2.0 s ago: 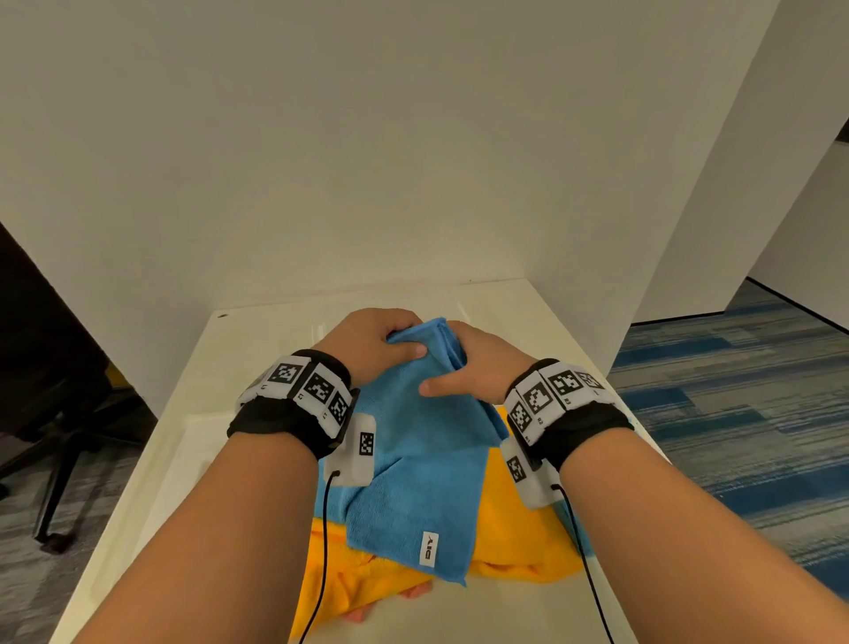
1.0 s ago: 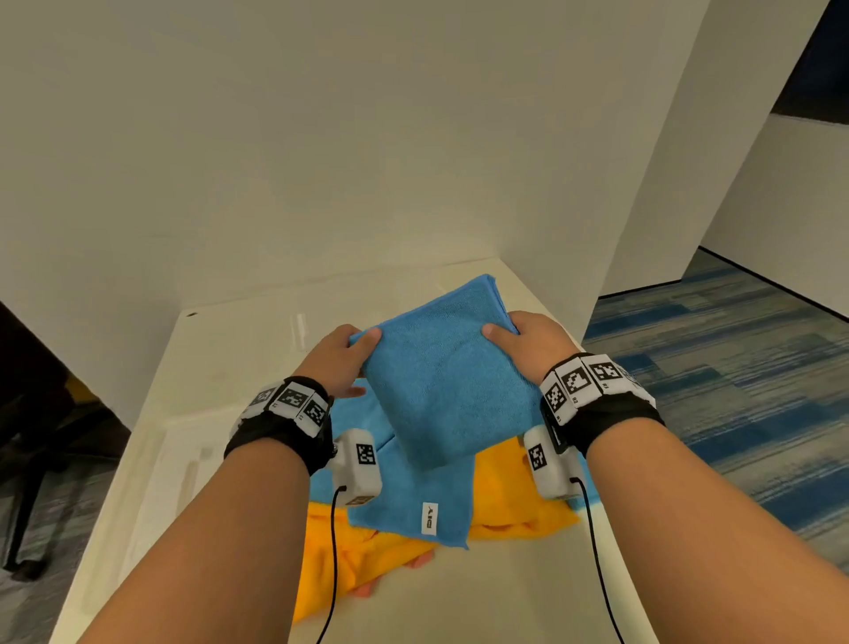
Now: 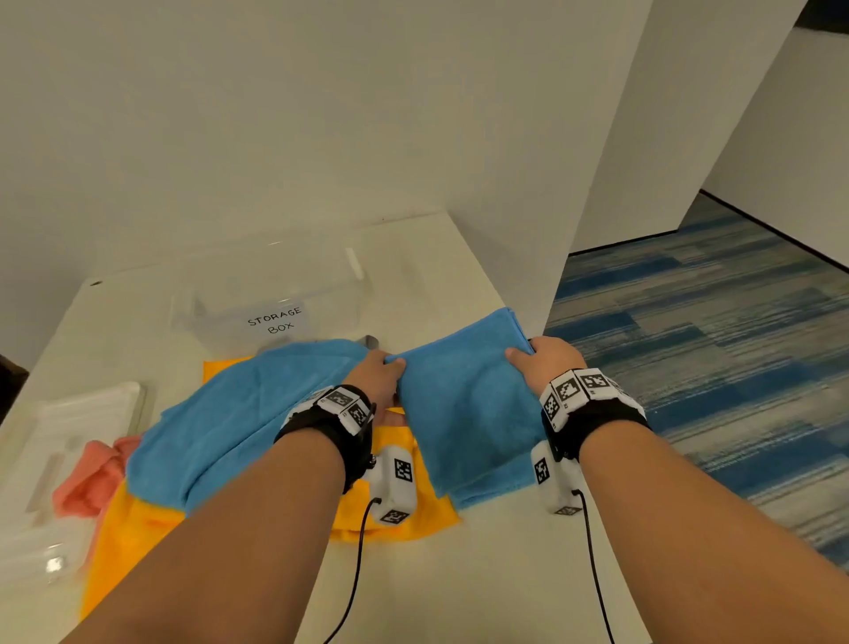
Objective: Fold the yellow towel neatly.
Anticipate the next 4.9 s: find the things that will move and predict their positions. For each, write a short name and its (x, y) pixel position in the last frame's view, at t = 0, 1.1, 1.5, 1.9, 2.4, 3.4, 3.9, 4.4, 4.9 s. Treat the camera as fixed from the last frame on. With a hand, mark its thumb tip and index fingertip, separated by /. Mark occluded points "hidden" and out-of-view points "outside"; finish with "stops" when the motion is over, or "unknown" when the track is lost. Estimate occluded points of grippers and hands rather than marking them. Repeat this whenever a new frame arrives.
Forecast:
blue towel: (471, 401) (504, 406) (502, 411) (493, 416) (330, 480) stops
blue towel: (239, 418) (239, 418) (239, 418) (239, 418) (239, 418) (258, 421) (267, 393) (289, 351) (265, 346)
left hand: (407, 360)/(407, 365) (451, 425)/(431, 400) (456, 422)/(451, 419) (455, 429)/(447, 427) (354, 393)/(353, 394) (201, 395)/(205, 390) (213, 266)/(271, 264) (274, 253)/(253, 286) (244, 252)/(231, 251)
right hand: (508, 349)/(519, 370) (544, 402)/(552, 386) (550, 412)/(549, 405) (525, 412)/(531, 394) (426, 392)/(438, 377) (325, 364)/(336, 346) (272, 288)/(256, 286) (298, 246)/(297, 254) (315, 222)/(340, 239)

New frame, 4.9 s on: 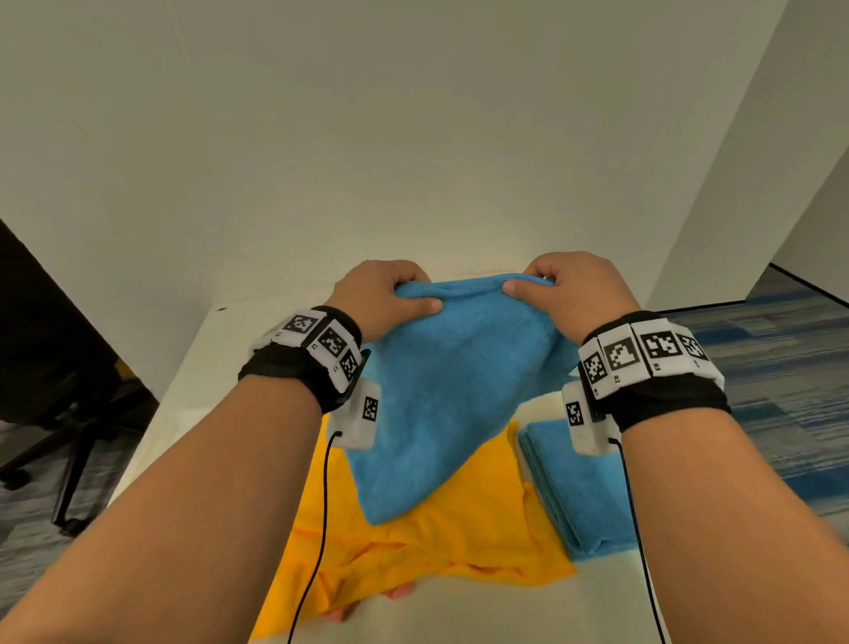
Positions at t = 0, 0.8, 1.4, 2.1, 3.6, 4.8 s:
blue towel: (448, 378) (446, 352) (433, 359) (432, 375) (434, 404) (430, 396)
left hand: (442, 298)/(432, 297) (379, 258)/(343, 259) (340, 255)/(322, 266) (333, 262)/(326, 283) (410, 304)/(405, 281) (426, 293)/(425, 299)
right hand: (505, 279)/(521, 294) (551, 250)/(566, 264) (574, 255)/(578, 272) (531, 281)/(539, 313) (422, 298)/(426, 292) (447, 282)/(442, 268)

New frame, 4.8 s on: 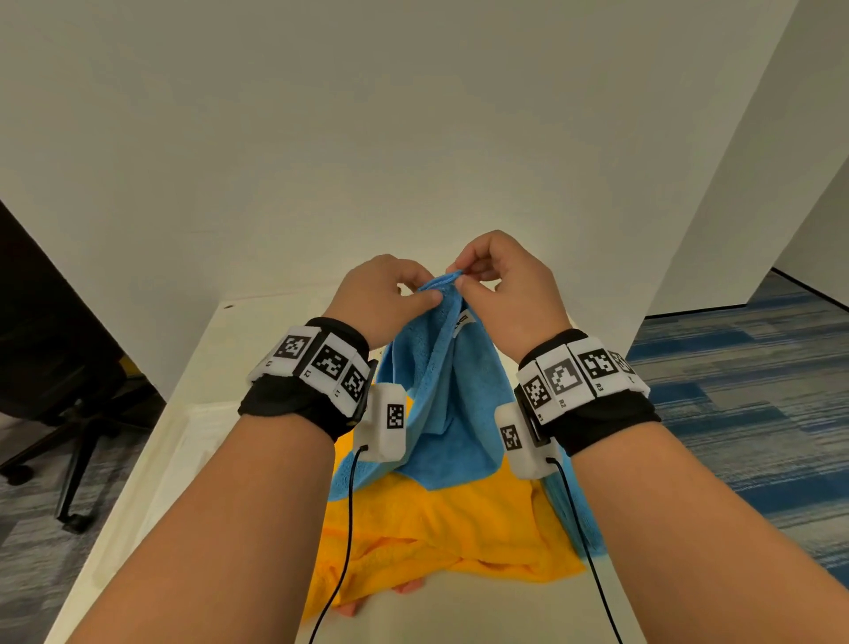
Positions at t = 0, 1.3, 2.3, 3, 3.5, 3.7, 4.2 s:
blue towel: (444, 392) (405, 330) (365, 329) (379, 354) (365, 364) (364, 367) (374, 371)
left hand: (442, 290)/(440, 296) (375, 183)/(389, 185) (244, 194)/(254, 200) (232, 271)/(235, 275) (218, 292)/(222, 300) (215, 292)/(220, 299) (228, 296)/(230, 304)
right hand: (463, 280)/(459, 266) (419, 351)/(432, 364) (492, 388)/(495, 388) (525, 345)/(536, 363) (521, 363)/(514, 355) (516, 363)/(513, 360) (528, 357)/(529, 367)

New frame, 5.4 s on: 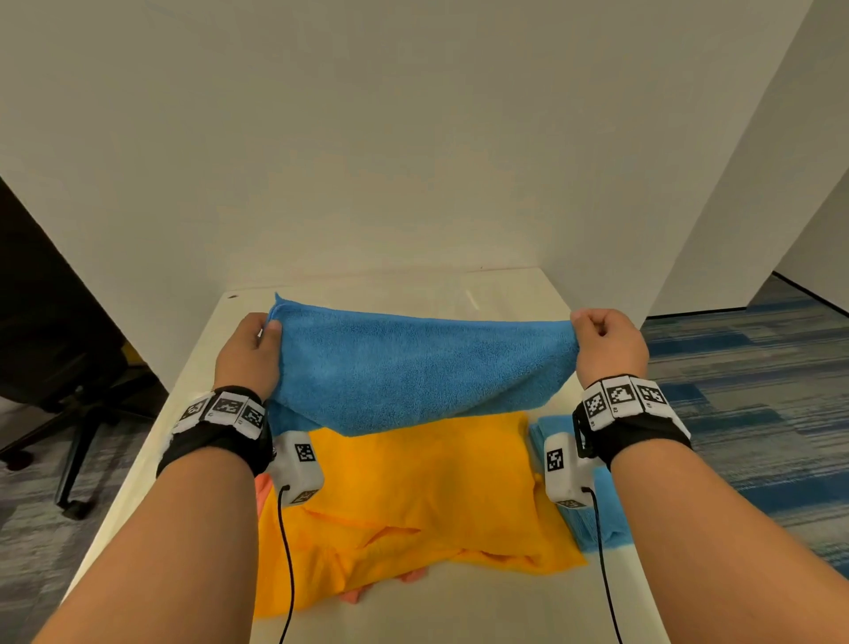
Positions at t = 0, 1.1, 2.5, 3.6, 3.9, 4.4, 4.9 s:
blue towel: (415, 367) (414, 360) (442, 389) (447, 391) (445, 390) (445, 383) (430, 380)
left hand: (271, 320)/(278, 328) (258, 321)/(264, 338) (437, 318)/(429, 322) (435, 323)/(444, 336) (435, 305)/(434, 332) (435, 298)/(433, 333) (413, 300)/(411, 331)
right hand: (580, 310)/(578, 315) (576, 305)/(574, 315) (455, 308)/(458, 318) (453, 311)/(450, 323) (447, 310)/(446, 324) (452, 300)/(444, 325) (435, 317)/(418, 314)

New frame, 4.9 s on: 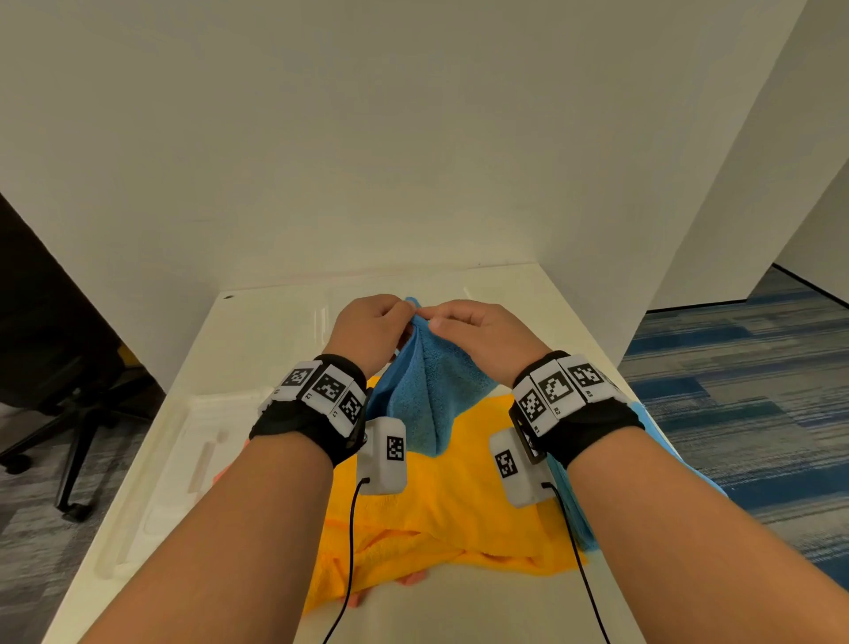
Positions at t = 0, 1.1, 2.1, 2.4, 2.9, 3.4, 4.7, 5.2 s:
blue towel: (427, 382) (431, 341) (421, 344) (422, 340) (406, 340) (395, 331) (381, 347) (392, 353)
left hand: (408, 300)/(407, 332) (417, 291)/(423, 314) (371, 297)/(371, 286) (366, 297)/(370, 283) (356, 290)/(350, 271) (352, 274)/(338, 254) (305, 311)/(311, 292) (336, 338)/(329, 335)
right hand: (431, 318)/(413, 315) (405, 341)/(448, 336) (493, 287)/(493, 289) (492, 289)/(491, 301) (457, 322)/(484, 309) (427, 386)/(439, 369) (450, 366)/(430, 347) (458, 362)/(441, 338)

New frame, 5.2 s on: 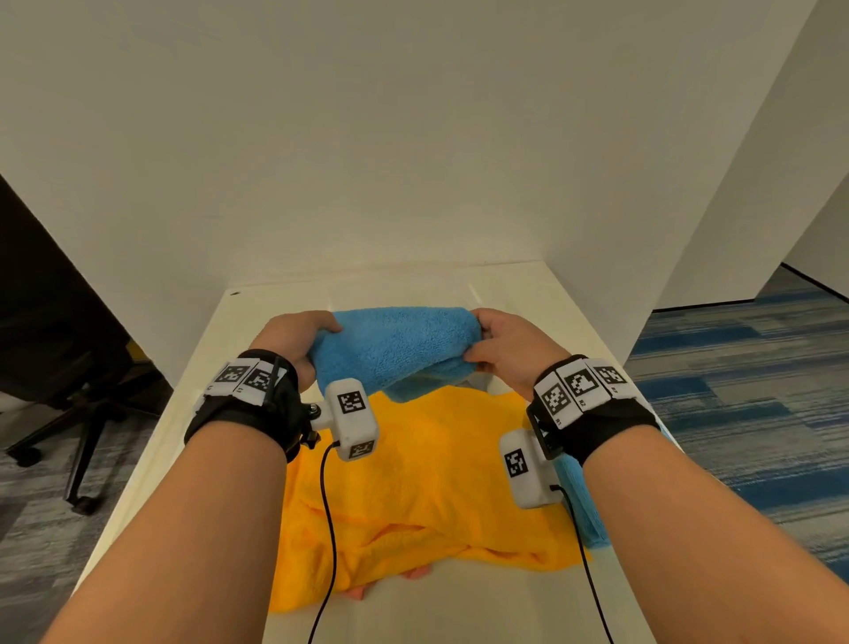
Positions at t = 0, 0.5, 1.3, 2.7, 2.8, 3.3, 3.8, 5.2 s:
blue towel: (398, 348) (427, 355) (428, 353) (417, 417) (421, 410) (413, 379) (415, 363) (550, 412)
left hand: (342, 333)/(336, 330) (359, 341)/(356, 346) (363, 324)/(359, 315) (391, 361)/(417, 336) (382, 347)/(403, 326) (353, 316)/(367, 304) (340, 302)/(331, 311) (483, 362)/(477, 366)
right hand: (464, 358)/(447, 333) (491, 311)/(490, 295) (482, 308)/(482, 287) (434, 395)/(437, 366) (439, 391)/(446, 367) (453, 349)/(459, 342) (463, 315)/(465, 319) (616, 347)/(609, 360)

